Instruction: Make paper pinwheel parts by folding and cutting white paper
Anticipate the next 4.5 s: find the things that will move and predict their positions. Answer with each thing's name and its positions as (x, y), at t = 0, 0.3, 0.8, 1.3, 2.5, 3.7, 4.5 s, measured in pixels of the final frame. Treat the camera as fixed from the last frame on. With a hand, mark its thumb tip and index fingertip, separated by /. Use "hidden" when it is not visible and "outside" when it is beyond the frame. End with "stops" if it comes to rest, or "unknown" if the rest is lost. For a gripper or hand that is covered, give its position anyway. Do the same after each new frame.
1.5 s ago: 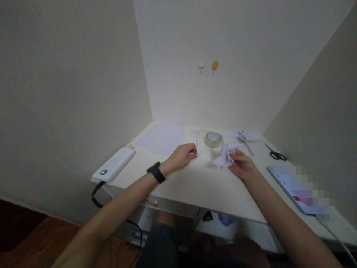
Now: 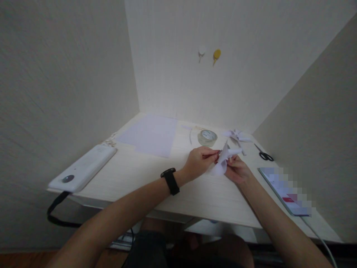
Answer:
white paper pinwheel: (224, 157) (217, 157) (216, 157) (214, 157) (217, 156) (224, 147) (215, 143)
rolled white paper stick: (210, 168) (200, 173) (199, 174) (199, 175) (200, 173) hidden (208, 162)
left hand: (217, 157)/(222, 154) (214, 155)/(219, 152) (213, 156)/(216, 155) (214, 156)/(214, 154) (217, 153)/(218, 158) (219, 163)/(216, 162) (216, 159)/(213, 155)
right hand: (225, 161)/(227, 159) (223, 159)/(223, 154) (221, 158)/(217, 153) (220, 161)/(217, 154) (221, 155)/(220, 151) (225, 145)/(225, 147) (222, 154)/(229, 141)

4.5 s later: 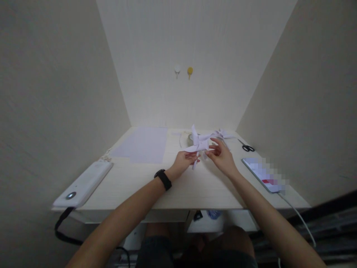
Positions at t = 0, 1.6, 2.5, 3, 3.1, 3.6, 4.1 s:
white paper pinwheel: (199, 144) (196, 137) (195, 136) (197, 137) (205, 135) (215, 131) (220, 132)
rolled white paper stick: (195, 161) (193, 159) (194, 155) (197, 156) (201, 154) hidden hidden
left hand: (201, 157)/(199, 155) (197, 156)/(196, 150) (198, 152)/(195, 149) (199, 154)/(196, 151) (200, 155)/(197, 149) (195, 156)/(195, 153) (197, 157)/(197, 154)
right hand: (205, 153)/(210, 140) (194, 151)/(193, 158) (202, 158)/(204, 165) (197, 159)/(197, 162) (201, 158)/(200, 160) (219, 145)/(219, 146) (224, 142)/(225, 141)

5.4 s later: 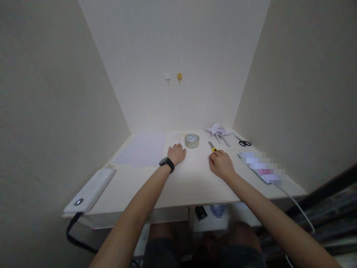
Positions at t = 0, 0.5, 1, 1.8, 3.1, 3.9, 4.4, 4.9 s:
white paper sheet: (146, 150) (146, 150) (149, 154) (184, 160) (185, 164) (188, 166) (177, 169) (180, 165)
left hand: (185, 149)/(183, 149) (170, 158)/(163, 157) (157, 165)/(156, 165) (170, 165)/(172, 166) (168, 169)/(166, 172) (175, 167)/(175, 168) (175, 162)/(180, 165) (171, 166)/(173, 163)
right hand: (210, 158)/(210, 159) (213, 157)/(213, 158) (215, 159)/(215, 159) (196, 151)/(192, 154) (195, 160)/(193, 155) (196, 156)/(191, 159) (188, 177)/(182, 167) (192, 165)/(191, 161)

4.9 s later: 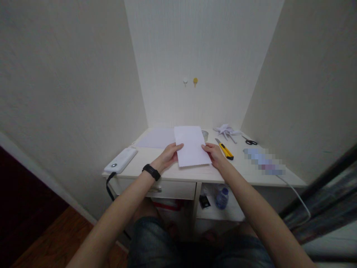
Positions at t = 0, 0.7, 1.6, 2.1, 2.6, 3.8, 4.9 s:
white paper sheet: (191, 146) (190, 156) (190, 161) (190, 158) (186, 150) (188, 154) (194, 154)
left hand: (184, 145)/(186, 144) (170, 148)/(169, 146) (168, 150)/(169, 148) (169, 148)/(169, 148) (166, 147)/(164, 147) (171, 145)/(173, 147) (184, 150)/(183, 151)
right hand: (201, 147)/(200, 146) (198, 155)/(195, 150) (201, 155)/(199, 152) (201, 153)/(198, 147) (200, 150)/(202, 149) (200, 150)/(201, 151) (199, 153)/(199, 151)

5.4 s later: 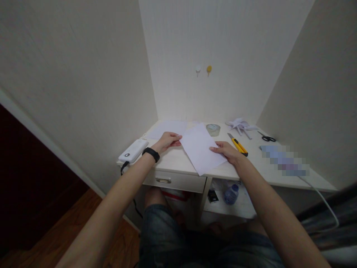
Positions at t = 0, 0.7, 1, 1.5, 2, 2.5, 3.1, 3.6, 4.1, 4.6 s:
white paper sheet: (202, 148) (203, 155) (203, 151) (202, 151) (207, 150) (210, 137) stops
left hand: (182, 138)/(181, 139) (180, 142)/(182, 139) (184, 132)/(181, 135) (192, 138)/(186, 139) (197, 138)/(192, 132) (206, 128)/(204, 127) (204, 130)/(204, 127) stops
right hand: (209, 150)/(208, 147) (214, 151)/(211, 148) (214, 149)/(210, 146) (214, 151)/(213, 147) (215, 143)/(209, 140) (207, 131)/(209, 125) (207, 128)/(209, 126) (209, 128)/(212, 125) stops

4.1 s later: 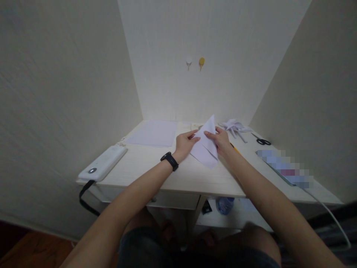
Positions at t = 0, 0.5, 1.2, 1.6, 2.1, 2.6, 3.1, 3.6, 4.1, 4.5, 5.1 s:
white paper sheet: (205, 144) (205, 144) (201, 141) (199, 138) (204, 144) (209, 141) (212, 141) (209, 141) (204, 147) (204, 148) (203, 145)
left hand: (199, 138)/(197, 131) (199, 137)/(197, 131) (194, 133)/(192, 129) (190, 131)/(189, 127) (198, 134)/(196, 131) (203, 133)/(201, 134) (206, 135)/(205, 135) (211, 126)/(207, 123) (201, 122)/(198, 121) (200, 124)/(200, 119) (199, 125)/(200, 117)
right hand: (204, 133)/(208, 129) (204, 132)/(208, 128) (200, 145)/(200, 135) (203, 147)/(202, 139) (203, 135)/(203, 134) (206, 137)/(206, 134) (213, 114)/(215, 115) (203, 114)/(208, 117) (203, 120)/(202, 122) (203, 120)/(202, 123) (204, 116)/(202, 117)

